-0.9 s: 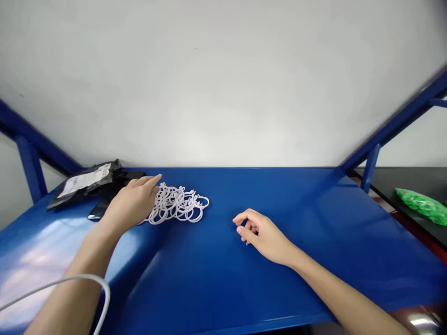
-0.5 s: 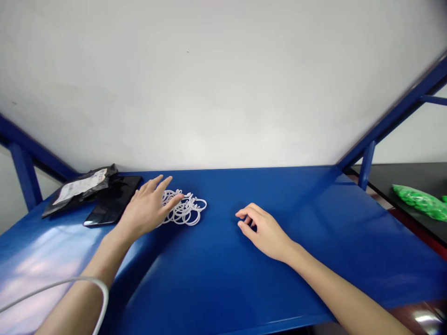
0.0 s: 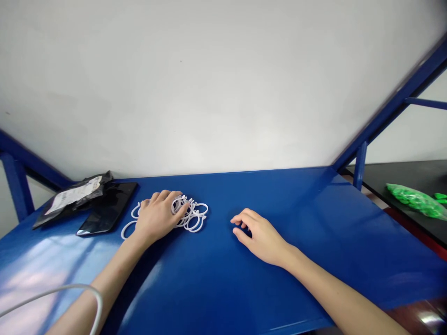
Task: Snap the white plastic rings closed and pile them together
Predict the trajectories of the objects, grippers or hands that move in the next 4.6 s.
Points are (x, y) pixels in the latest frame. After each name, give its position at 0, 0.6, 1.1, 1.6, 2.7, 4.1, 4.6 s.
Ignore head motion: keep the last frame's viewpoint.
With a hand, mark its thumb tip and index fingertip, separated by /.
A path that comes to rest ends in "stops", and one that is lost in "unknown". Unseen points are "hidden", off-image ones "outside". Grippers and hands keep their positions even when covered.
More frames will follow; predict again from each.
white plastic ring: hidden hidden hidden (174, 202) (232, 222) (247, 212) (286, 195)
white plastic ring: (200, 209) (200, 209) (200, 209) (200, 209) (200, 209) (201, 210) (215, 214)
left hand: (187, 203)/(180, 195) (176, 196)/(172, 190) (176, 199)/(175, 200) (180, 202)/(181, 202) (221, 228)/(222, 221) (207, 215)/(209, 207) (210, 225)/(219, 224)
right hand: (236, 229)/(230, 225) (234, 231)/(229, 227) (234, 234)/(229, 228) (233, 236)/(229, 228) (231, 224)/(226, 223) (241, 212)/(240, 212) (256, 200)/(255, 198)

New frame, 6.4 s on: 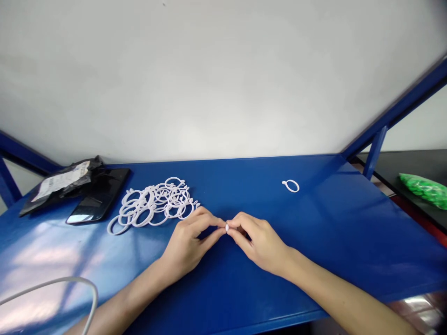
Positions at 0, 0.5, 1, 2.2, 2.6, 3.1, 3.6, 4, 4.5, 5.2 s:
white plastic ring: (227, 227) (285, 183) (287, 179) (287, 179) (287, 179) (287, 179) (287, 179) (287, 179) (287, 179) hidden
white plastic ring: hidden (179, 203) (192, 199) (227, 231) (231, 223) (284, 182) stops
white plastic ring: hidden hidden hidden hidden hidden (173, 198) (219, 242) (227, 230) (229, 233) (277, 181)
left hand: (224, 227)/(227, 227) (185, 200)/(183, 203) (188, 199)/(186, 199) (224, 233)/(225, 233) (216, 220)/(221, 217) (177, 197)/(174, 202) (221, 226)/(222, 226) (221, 224)/(221, 225) (223, 234)/(226, 233) (202, 213)/(194, 211)
right hand: (229, 230)/(225, 234) (283, 181)/(283, 182) (233, 217)/(230, 210) (226, 231)/(228, 238) (227, 224)/(228, 226) (281, 180)/(279, 181) (219, 237)/(220, 234) (226, 225)/(225, 221) (225, 232)/(226, 236) (271, 180)/(267, 177)

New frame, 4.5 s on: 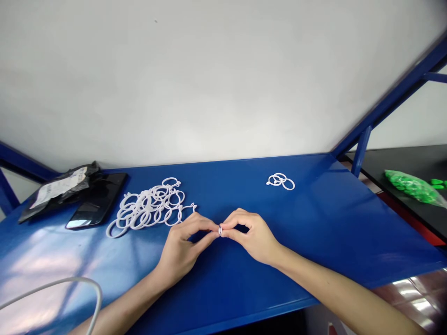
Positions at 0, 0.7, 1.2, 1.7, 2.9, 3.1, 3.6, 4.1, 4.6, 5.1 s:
white plastic ring: (221, 231) (267, 181) (277, 174) (277, 174) (277, 174) (277, 174) hidden hidden hidden hidden
white plastic ring: (186, 213) (186, 214) (212, 219) (218, 228) (217, 225) (251, 188) (270, 178) (271, 174) stops
white plastic ring: (170, 183) (170, 183) (170, 183) (170, 183) (170, 183) (170, 183) (168, 184) (218, 226) (219, 234) (217, 228)
left hand: (217, 232)/(220, 231) (198, 214)/(190, 212) (208, 220)/(211, 222) (212, 224)/(215, 225) (210, 222)/(215, 220) (174, 192)/(180, 186) (168, 189)/(170, 190) (214, 222)/(215, 227) (218, 231)/(218, 238) (214, 231)/(218, 232)
right hand: (219, 231)/(220, 235) (262, 180)/(259, 177) (228, 215)/(223, 208) (220, 225)/(218, 225) (220, 226)/(219, 226) (248, 190)/(247, 192) (260, 182)/(260, 181) (223, 224)/(221, 224) (221, 228)/(221, 236) (219, 229)/(219, 231)

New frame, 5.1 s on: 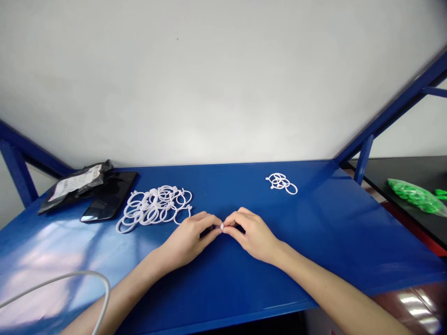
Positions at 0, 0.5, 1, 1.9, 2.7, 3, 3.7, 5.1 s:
white plastic ring: (222, 227) (258, 190) (279, 179) hidden hidden hidden hidden hidden
white plastic ring: (182, 215) (190, 213) (213, 218) (226, 229) (279, 183) (280, 184) hidden hidden
white plastic ring: hidden hidden hidden hidden hidden (213, 213) (233, 233) (224, 228)
left hand: (218, 230)/(222, 231) (196, 213)/(195, 217) (211, 219)/(214, 218) (223, 231)/(222, 234) (184, 200)/(180, 206) (207, 213)/(205, 216) (224, 228)/(223, 230) (223, 228)/(222, 230)
right hand: (223, 228)/(223, 230) (254, 190)/(253, 191) (248, 198)/(247, 196) (227, 230)/(223, 234) (275, 181)/(276, 179) (235, 210)/(233, 202) (228, 223)/(227, 225) (226, 228)/(224, 232)

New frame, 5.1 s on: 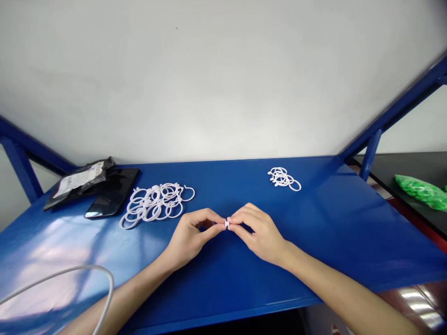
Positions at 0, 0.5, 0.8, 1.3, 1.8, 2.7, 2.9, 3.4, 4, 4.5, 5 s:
white plastic ring: (228, 224) (227, 229) (239, 204) (265, 197) (287, 191) stops
white plastic ring: (187, 194) (187, 194) (187, 194) (208, 200) (224, 225) (225, 223) (226, 224) (228, 229) (279, 178) hidden hidden
left hand: (226, 224)/(225, 226) (228, 231)/(226, 235) (209, 207)/(211, 202) (209, 208)/(210, 210) (221, 224)/(223, 223) (224, 223)/(225, 223) (225, 225)/(226, 224) (226, 232)/(229, 232) (174, 192)/(170, 197) (219, 219)/(219, 221) (220, 217)/(219, 220)
right hand: (229, 224)/(227, 229) (228, 231)/(226, 235) (237, 208)/(237, 210) (259, 189)/(258, 187) (229, 221)/(230, 227) (229, 223)/(226, 225) (230, 225)/(227, 228) (229, 230)/(226, 235) (276, 178)/(275, 175) (230, 217)/(225, 211) (230, 224)/(227, 221)

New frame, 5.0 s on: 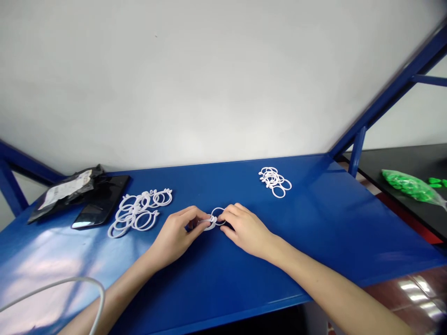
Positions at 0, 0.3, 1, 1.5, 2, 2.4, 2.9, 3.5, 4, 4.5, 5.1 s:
white plastic ring: (209, 223) (201, 225) (177, 208) (165, 211) stops
white plastic ring: (218, 215) (211, 217) (212, 218) (195, 209) (185, 209) (185, 209) (185, 209) (185, 209) (185, 211) (206, 226) (213, 227)
white plastic ring: (219, 220) (222, 215) (217, 217) (210, 229) (211, 223) (210, 221) (215, 224) (217, 232) (264, 178) hidden hidden
left hand: (210, 221)/(209, 223) (205, 218)/(203, 221) (208, 225)/(207, 222) (200, 213)/(197, 219) (204, 216)/(206, 215) (209, 218)/(208, 217) (212, 224)/(214, 226) (215, 232)/(218, 230) (175, 211)/(190, 212) (205, 227)/(210, 228) (212, 224)/(213, 225)
right hand: (222, 227)/(218, 224) (223, 224)/(220, 223) (223, 223)/(221, 226) (219, 236)/(217, 238) (220, 232)/(216, 233) (219, 226)/(214, 221) (217, 224)/(216, 227) (219, 232)/(215, 238) (260, 179)/(260, 180) (215, 229)/(211, 226) (216, 225)/(215, 226)

